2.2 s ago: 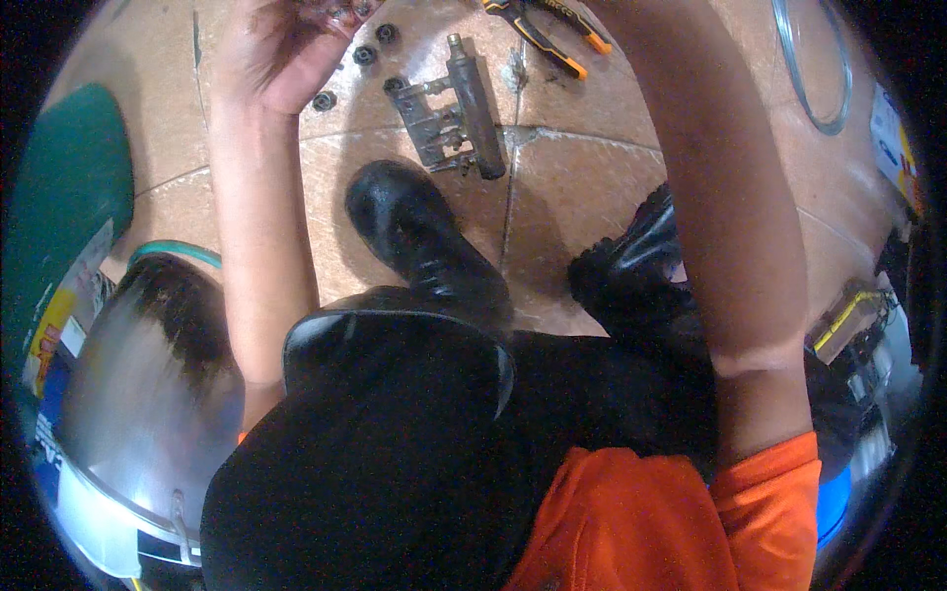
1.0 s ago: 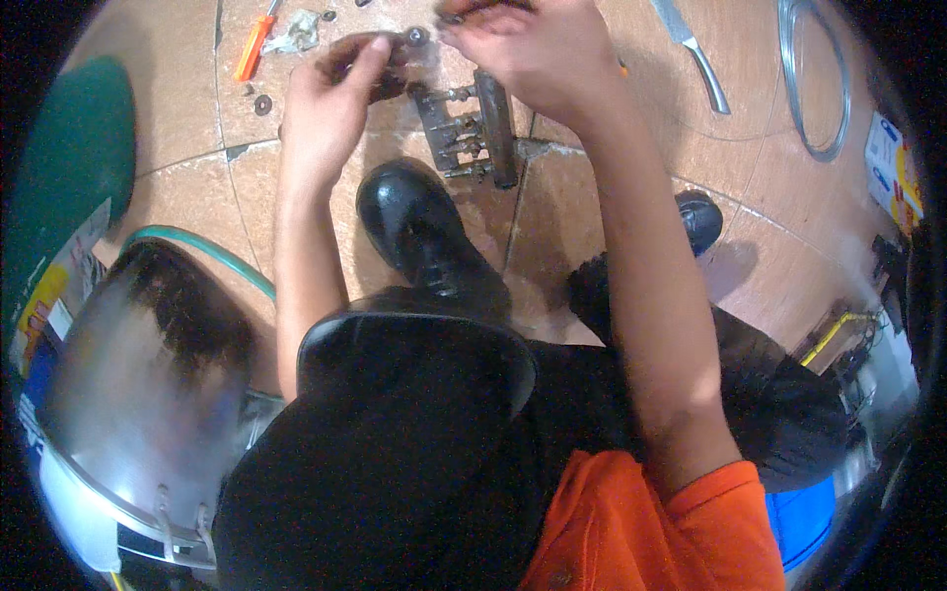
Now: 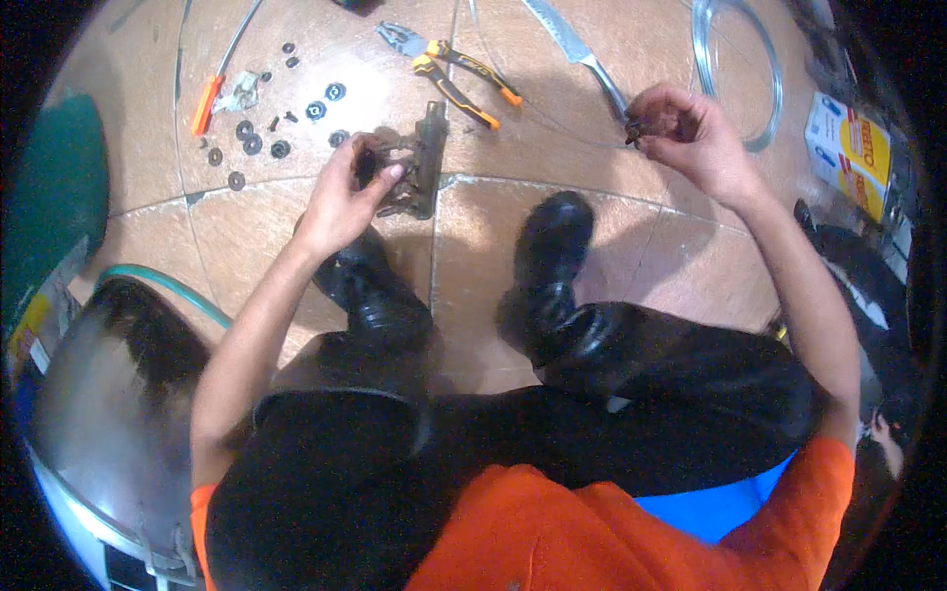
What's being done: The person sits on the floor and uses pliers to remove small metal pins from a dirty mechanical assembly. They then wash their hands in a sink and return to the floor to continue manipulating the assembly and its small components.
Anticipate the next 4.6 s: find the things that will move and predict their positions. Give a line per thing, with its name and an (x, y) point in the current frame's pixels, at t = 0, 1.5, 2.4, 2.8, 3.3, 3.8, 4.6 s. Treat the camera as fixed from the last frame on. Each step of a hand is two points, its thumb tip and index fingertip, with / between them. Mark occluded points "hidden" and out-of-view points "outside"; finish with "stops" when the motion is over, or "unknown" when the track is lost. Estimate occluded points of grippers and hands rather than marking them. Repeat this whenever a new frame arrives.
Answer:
dirty metal valve manifold assembly: (411, 165) (430, 160) (427, 164) (431, 162) stops
small dark valve stem with cap: (633, 133) (553, 141) stops
left hand: (392, 167)/(381, 142) (426, 162)/(413, 148) (423, 164)/(410, 148) (428, 162)/(419, 151) (428, 161)/(417, 153) (425, 161)/(413, 154) (400, 142)/(415, 147)
right hand: (636, 135)/(629, 118) (478, 150)/(481, 144) (449, 142)/(449, 137) (456, 148)/(453, 138) (454, 145)/(457, 139) (452, 144)/(452, 145) (444, 136)/(447, 140)

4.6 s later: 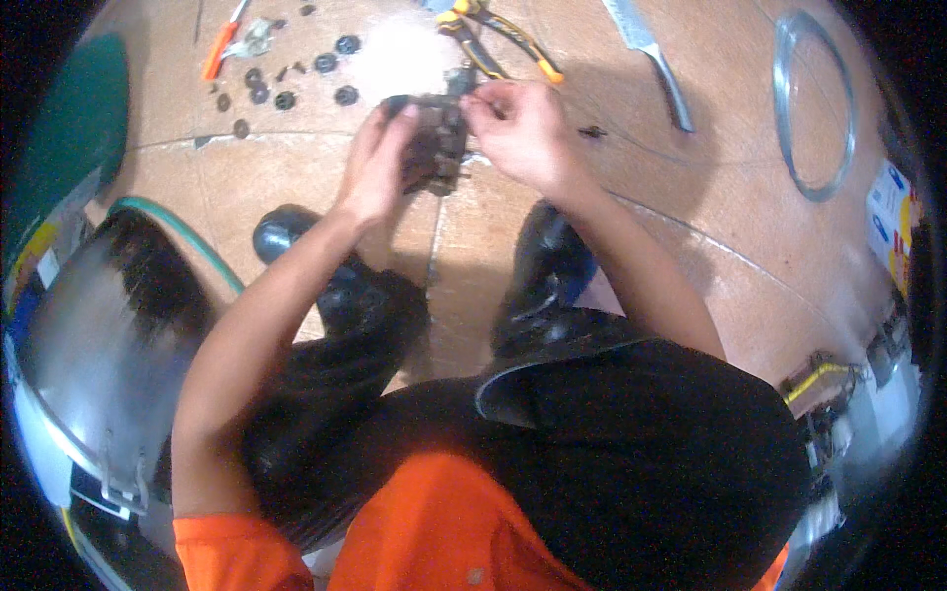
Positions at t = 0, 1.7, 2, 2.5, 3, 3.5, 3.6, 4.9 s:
dirty metal valve manifold assembly: (438, 139) (437, 134) (390, 120) (235, 45) (254, 7) (266, 7) (284, 10) (359, 86)
yellow and black pliers: (471, 21) (464, 21) (468, 23) (464, 178) (485, 161) (494, 152) (494, 148) (486, 179)
small metal pin: hidden hidden hidden (302, 8) (328, 3) (345, 5) (360, 10) (408, 95)
left hand: (406, 106)/(427, 113) (385, 98)/(427, 111) (345, 85)/(359, 115) (105, 63)/(214, 13) (97, 71)/outside (126, 49)/outside (157, 27)/outside (316, 89)/(326, 78)
right hand: (461, 105)/(465, 111) (512, 90)/(510, 62) (501, 69)/(500, 47) (620, 314)/(491, 280) (633, 317)/(527, 298) (620, 307)/(554, 260) (619, 301)/(548, 257) (609, 282)/(511, 234)

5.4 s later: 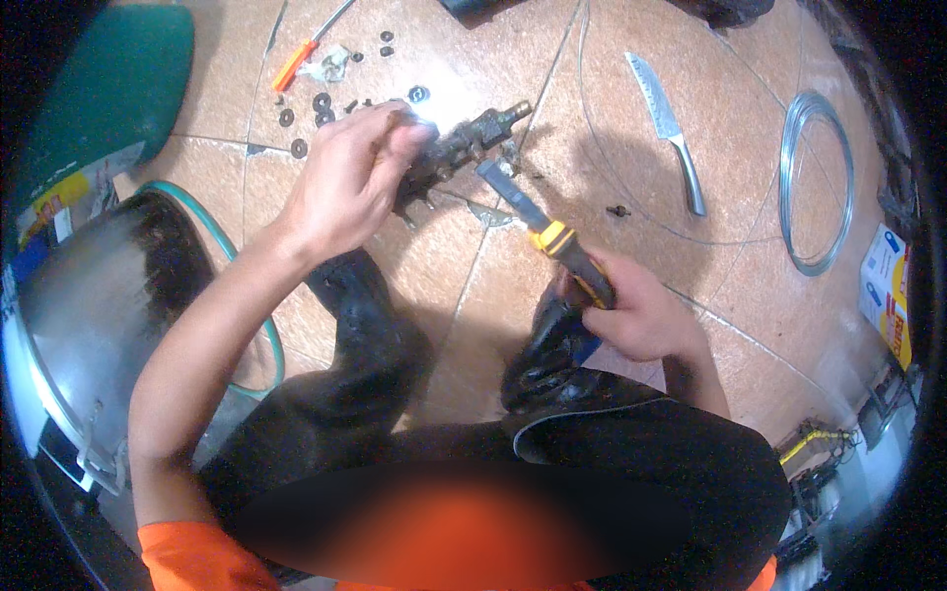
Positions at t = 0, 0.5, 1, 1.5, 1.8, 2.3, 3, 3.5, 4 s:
dirty metal valve manifold assembly: (447, 154) (453, 138) (462, 141) (446, 150) (462, 130) (464, 130) (433, 151) (441, 143) (447, 139)
yellow and black pliers: (553, 238) (556, 237) (567, 244) (566, 214) (569, 243) (573, 238) (579, 243) (577, 239) (578, 228)
small metal pin: (493, 149) (496, 138) (506, 152) (490, 149) (514, 138) (510, 143) hidden hidden (503, 126)
left hand: (429, 133)/(411, 136) (426, 105)/(413, 126) (420, 112)/(423, 121) (439, 103)/(416, 128) (432, 90)/(423, 113) (426, 92)/(421, 112) (381, 53)/(401, 113) (368, 46)/(406, 118) (391, 60)/(398, 125)
right hand: (598, 318)/(572, 281) (621, 327)/(557, 271) (639, 341)/(594, 308) (610, 293)/(583, 242) (641, 339)/(557, 273) (641, 343)/(592, 301) (665, 346)/(585, 285) (678, 351)/(589, 310) (666, 339)/(593, 289)

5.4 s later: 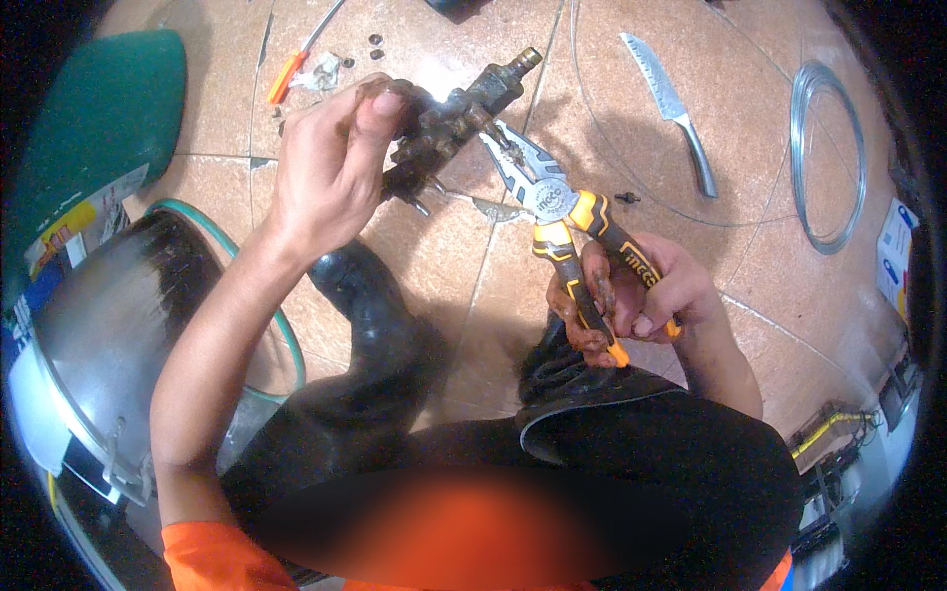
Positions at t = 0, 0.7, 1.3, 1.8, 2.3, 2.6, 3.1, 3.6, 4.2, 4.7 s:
dirty metal valve manifold assembly: (447, 127) (435, 127) (444, 114) (421, 130) (432, 154) (427, 155) (449, 118) (445, 98) (451, 99) (454, 115)
yellow and black pliers: (570, 225) (572, 209) (571, 216) (602, 207) (635, 233) (632, 235) (575, 263) (544, 250) (552, 249) (557, 205)
small metal pin: (494, 131) (489, 114) (492, 121) (530, 153) (599, 180) (590, 186) stops
left hand: (393, 92)/(408, 106) (413, 74)/(400, 113) (397, 79)/(405, 99) (371, 71)/(393, 109) (394, 96)/(407, 130) (388, 87)/(414, 137) (363, 50)/(410, 90) (323, 59)/(396, 90) (335, 56)/(413, 71) (437, 44)/(426, 99)
right hand: (646, 333)/(591, 287) (622, 305)/(575, 252) (645, 327)/(593, 280) (636, 266)/(633, 227) (649, 291)/(657, 260) (649, 295)/(653, 256) (660, 358)/(576, 300) (654, 357)/(556, 296) (632, 355)/(568, 306) (615, 270)/(598, 233)

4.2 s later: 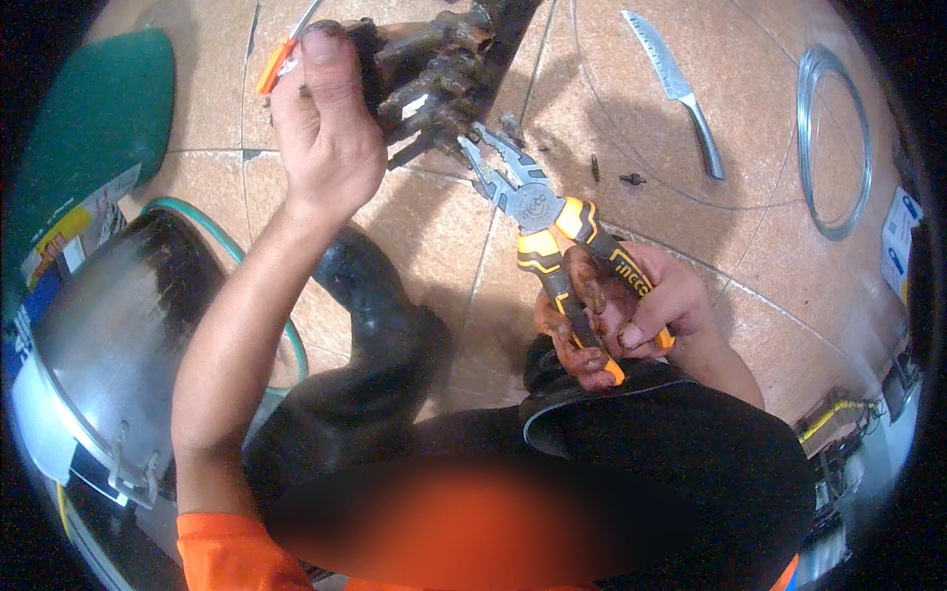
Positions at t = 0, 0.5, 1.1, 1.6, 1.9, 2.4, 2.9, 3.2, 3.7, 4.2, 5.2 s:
dirty metal valve manifold assembly: (444, 77) (449, 95) (433, 72) (460, 78) (450, 81) (442, 70) (465, 79) (442, 70) (448, 60) (460, 98) (470, 76)
yellow and black pliers: (556, 233) (561, 187) (545, 220) (547, 199) (557, 178) (546, 205) (560, 202) (582, 188) (546, 211) (555, 188) (548, 197)
left hand: (317, 37)/(403, 49) (427, 20)/(419, 80) (300, 33)/(372, 50) (379, 22)/(415, 51) (388, 23)/(403, 76) (345, 22)/(407, 55) (409, 20)/(414, 67) (403, 3)/(402, 67) (316, 24)/(396, 30) (450, 22)/(420, 75) (428, 22)/(428, 61)
right hand: (642, 345)/(575, 293) (623, 255)/(604, 216) (651, 324)/(562, 263) (614, 301)/(568, 251) (617, 261)/(583, 211) (643, 316)/(562, 254) (627, 278)/(595, 238) (637, 265)/(606, 214) (650, 323)/(564, 264) (621, 246)/(608, 213) (603, 276)/(568, 231)

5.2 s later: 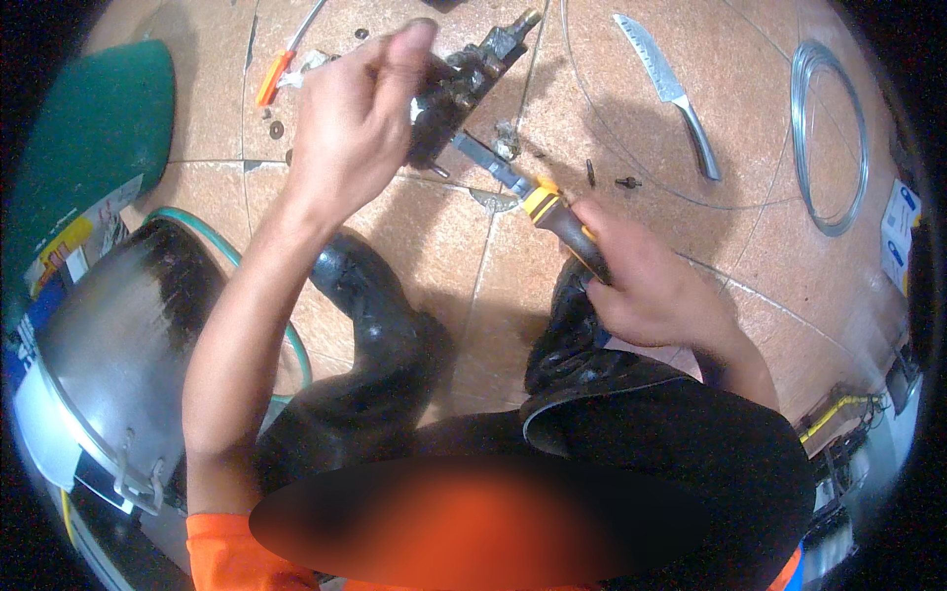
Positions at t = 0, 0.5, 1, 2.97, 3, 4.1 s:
dirty metal valve manifold assembly: (462, 86) (447, 81) (466, 90) (482, 90) (482, 91) (483, 70)
yellow and black pliers: (543, 202) (536, 228) (542, 207) (547, 230) (545, 230) (567, 224)
left hand: (418, 33)/(420, 71) (384, 38)/(407, 76) (424, 42)/(420, 79) (420, 51)/(444, 72) (428, 50)/(443, 76) (389, 36)/(458, 44)
right hand: (600, 280)/(564, 236) (616, 325)/(554, 266) (601, 280)/(573, 248) (630, 339)/(566, 286) (619, 330)/(566, 279) (653, 333)/(567, 271)

